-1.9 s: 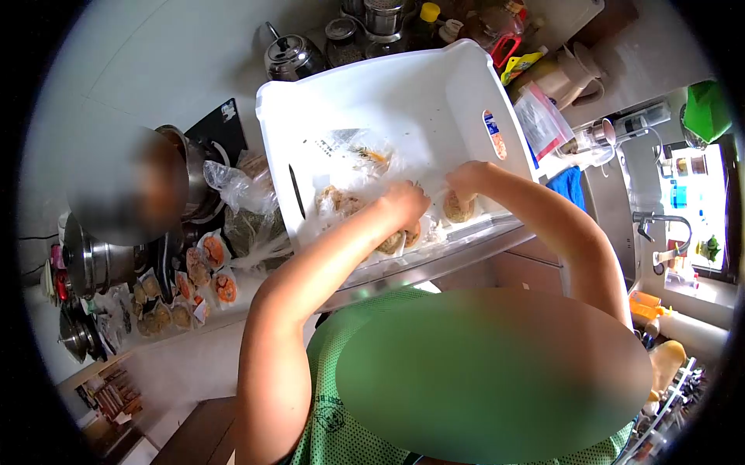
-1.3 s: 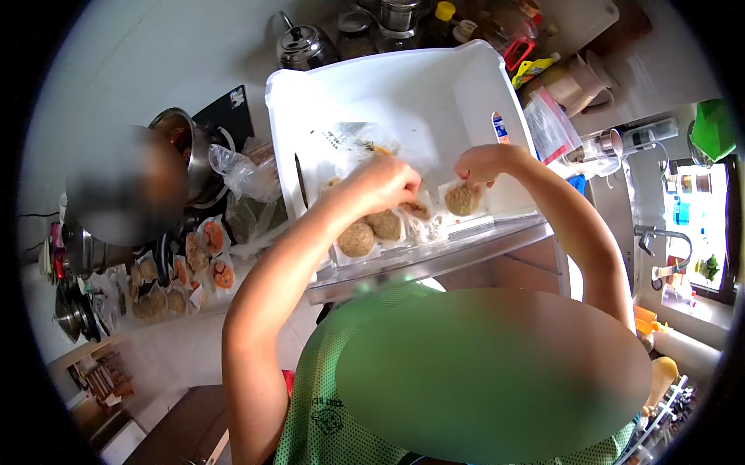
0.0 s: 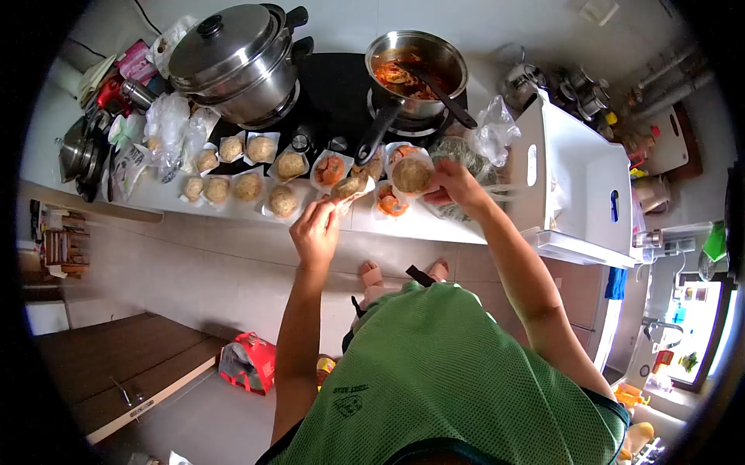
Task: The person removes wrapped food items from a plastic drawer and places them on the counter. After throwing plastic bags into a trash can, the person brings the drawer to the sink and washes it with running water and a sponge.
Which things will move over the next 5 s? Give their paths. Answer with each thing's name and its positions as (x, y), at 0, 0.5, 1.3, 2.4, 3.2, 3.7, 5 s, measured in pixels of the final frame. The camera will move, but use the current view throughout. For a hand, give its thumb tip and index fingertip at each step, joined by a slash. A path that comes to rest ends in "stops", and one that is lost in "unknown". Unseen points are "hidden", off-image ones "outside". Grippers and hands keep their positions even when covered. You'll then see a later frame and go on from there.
round brown bun on paper: (411, 176) (390, 145) (362, 129) stops
round brown bun on paper: (348, 188) (323, 112) (323, 120) hidden hidden hidden (322, 122)
round brown bun on paper: hidden hidden hidden (542, 226) (577, 196) (497, 102) (284, 121)
round brown bun on paper: hidden hidden hidden (549, 223) (592, 193) (593, 124) (328, 91)
left hand: (336, 206)/(335, 203) (318, 117)/(315, 119) (321, 139)/(320, 135) (539, 223)/(534, 210) (574, 209)/(572, 184) (510, 127)/(490, 84) (289, 122)/(270, 122)
right hand: (430, 178)/(432, 177) (402, 154)/(400, 153) (372, 158)/(373, 160) (559, 241)/(554, 220) (595, 203)/(582, 199) (598, 142)/(564, 119) (327, 93)/(340, 83)

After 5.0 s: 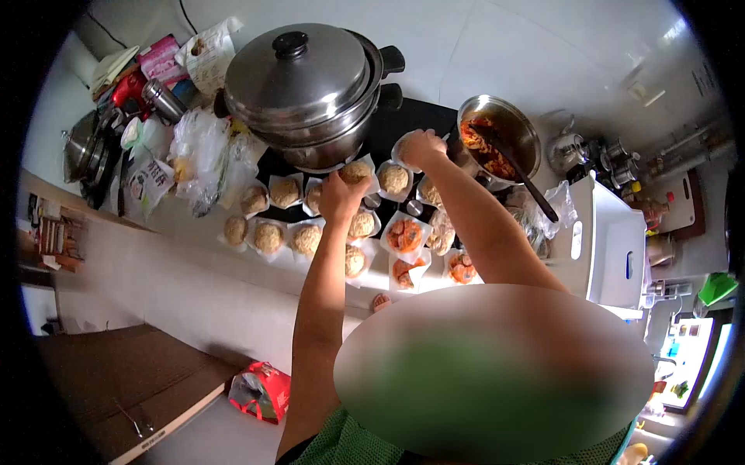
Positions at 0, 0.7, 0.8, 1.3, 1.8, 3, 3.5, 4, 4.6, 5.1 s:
round brown bun on paper: (407, 149) (430, 157) (454, 157) hidden hidden hidden hidden hidden hidden hidden
clear bag of yellow-orange food bits: (579, 261) (579, 261) (579, 261) (579, 261) (562, 268) (617, 239) (618, 247) (609, 246) (622, 258) (611, 259)
empty translucent plastic bag: hidden hidden hidden hidden (627, 253) (627, 253) (627, 253) (581, 232) (634, 252) (628, 251)
flat clear printed pouch with scraps: (643, 247) (643, 247) (643, 247) (643, 247) (643, 247) (643, 247) (643, 247) (643, 247) (608, 241) (584, 237)
left hand: (369, 180)/(340, 172) (375, 181)/(350, 176) (385, 180)/(362, 171) (615, 248)/(620, 240) (605, 252)/(607, 246) (617, 245)/(617, 230) (615, 237)/(610, 227) (611, 233)/(608, 224) (628, 240)/(624, 234) (617, 241)/(615, 234)
right hand: (407, 150)/(418, 140) (441, 160)/(437, 148) (464, 166)/(458, 146) (625, 243)/(616, 238) (562, 265)/(558, 256) (624, 219)/(617, 220) (632, 234)/(626, 224) (584, 238)/(581, 230) (628, 251)/(617, 247) (577, 238)/(582, 226)

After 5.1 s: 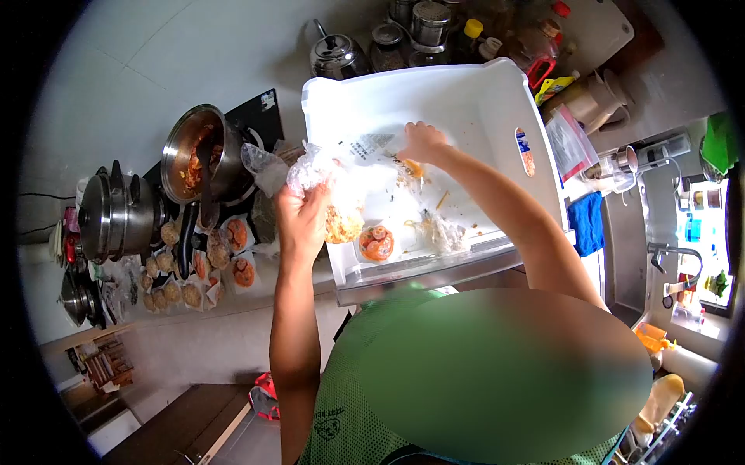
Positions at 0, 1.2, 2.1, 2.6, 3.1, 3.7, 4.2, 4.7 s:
clear bag of yellow-orange food bits: (334, 213) (279, 251) (317, 220) (323, 212) (323, 218) (323, 222) (309, 227) (270, 263)
empty translucent plastic bag: (367, 180) (316, 216) (357, 179) (362, 173) (365, 179) (363, 184) (345, 186) (290, 224)
flat clear printed pouch with scraps: (393, 157) (345, 62) hidden hidden hidden hidden hidden hidden
orange-topped pastry on paper: (376, 242) (376, 242) (376, 242) (376, 242) (376, 242) (376, 242) (378, 244) (319, 158)
left hand: (330, 177)/(330, 163) (249, 221)/(246, 203) (287, 186)/(287, 169) (295, 178)/(295, 162) (297, 185)/(296, 168) (296, 188)/(297, 169) (281, 196)/(276, 179) (232, 242)/(230, 228)
right hand: (400, 158)/(410, 134) (382, 53)/(384, 59) (443, 236)/(450, 224) (448, 197)/(457, 196) (445, 197)/(444, 188) (453, 209)/(444, 203) (391, 240)/(394, 232) (346, 150)/(341, 140)

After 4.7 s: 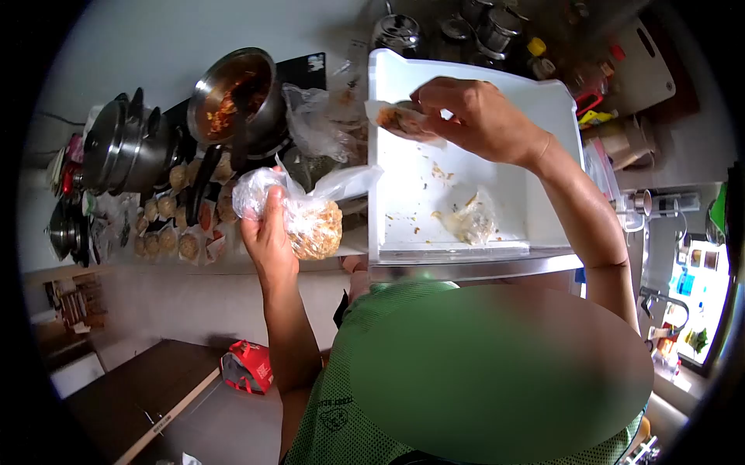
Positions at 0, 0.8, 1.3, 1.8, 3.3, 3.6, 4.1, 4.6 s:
clear bag of yellow-orange food bits: (306, 222) (245, 244) (260, 258) (415, 380) hidden hidden hidden hidden
empty translucent plastic bag: (347, 183) (273, 206) (301, 222) (486, 347) outside outside outside (427, 455)
orange-topped pastry on paper: (404, 121) (327, 154) (330, 149) stops
left hand: (271, 190)/(270, 175) (214, 221)/(223, 211) (222, 205)/(246, 195) (444, 352)/(455, 343) outside outside outside (430, 460)/(432, 453)
right hand: (428, 122)/(422, 111) (311, 164)/(320, 154) (291, 236)/(289, 228) (496, 372)/(492, 346) outside outside outside (418, 461)/(428, 461)

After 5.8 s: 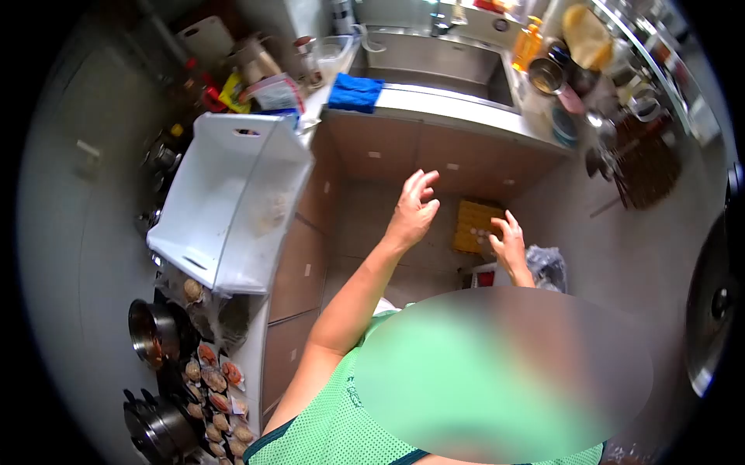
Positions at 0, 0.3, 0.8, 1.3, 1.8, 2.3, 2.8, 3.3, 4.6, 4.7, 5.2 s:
white plastic freezer drawer: (233, 203) (233, 203) (233, 203) (233, 203) (233, 203) (233, 203) (240, 210) (242, 211) (311, 219) (307, 220) (307, 187)
small knotted bag of pale food: (275, 209) (275, 209) (275, 209) (254, 207) (227, 197) (209, 176) (220, 131) (260, 112) (475, 279) hidden hidden
left hand: (436, 203)/(437, 175) (266, 180)/(270, 169) (257, 210)/(250, 183) (240, 205)/(241, 205) (219, 190)/(219, 193) (179, 194)/(169, 192) (190, 262)/(192, 261) (184, 265)/(187, 258) (185, 241)/(183, 233) (185, 244)/(180, 241) (188, 232)/(185, 227)
right hand: (493, 233)/(497, 225) (359, 168)/(357, 155) (234, 145)/(227, 144) (241, 143)/(236, 143) (233, 202)/(229, 191) (200, 167)/(208, 177) (212, 117)/(220, 124) (252, 99)/(250, 107) (480, 274)/(504, 271) (481, 254)/(503, 251) (378, 218)/(381, 199)

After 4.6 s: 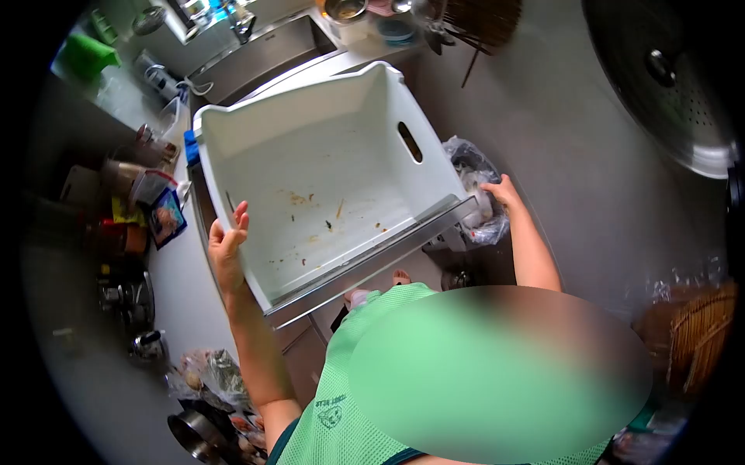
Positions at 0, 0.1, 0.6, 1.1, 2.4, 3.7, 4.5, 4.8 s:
white plastic freezer drawer: (332, 192) (329, 193) (313, 172) (269, 125) (265, 87) (265, 84) stops
left hand: (239, 230)/(236, 221) (240, 232)/(236, 230) (232, 230)/(227, 227) (169, 150)/(166, 155) (190, 72)/(201, 72) (199, 72)/(203, 75) stops
right hand: (482, 181)/(496, 176) (476, 163)/(489, 161) (403, 149)/(394, 140) (341, 78)/(334, 74) (297, 12)/(301, 17) (286, 17)/(294, 23) stops

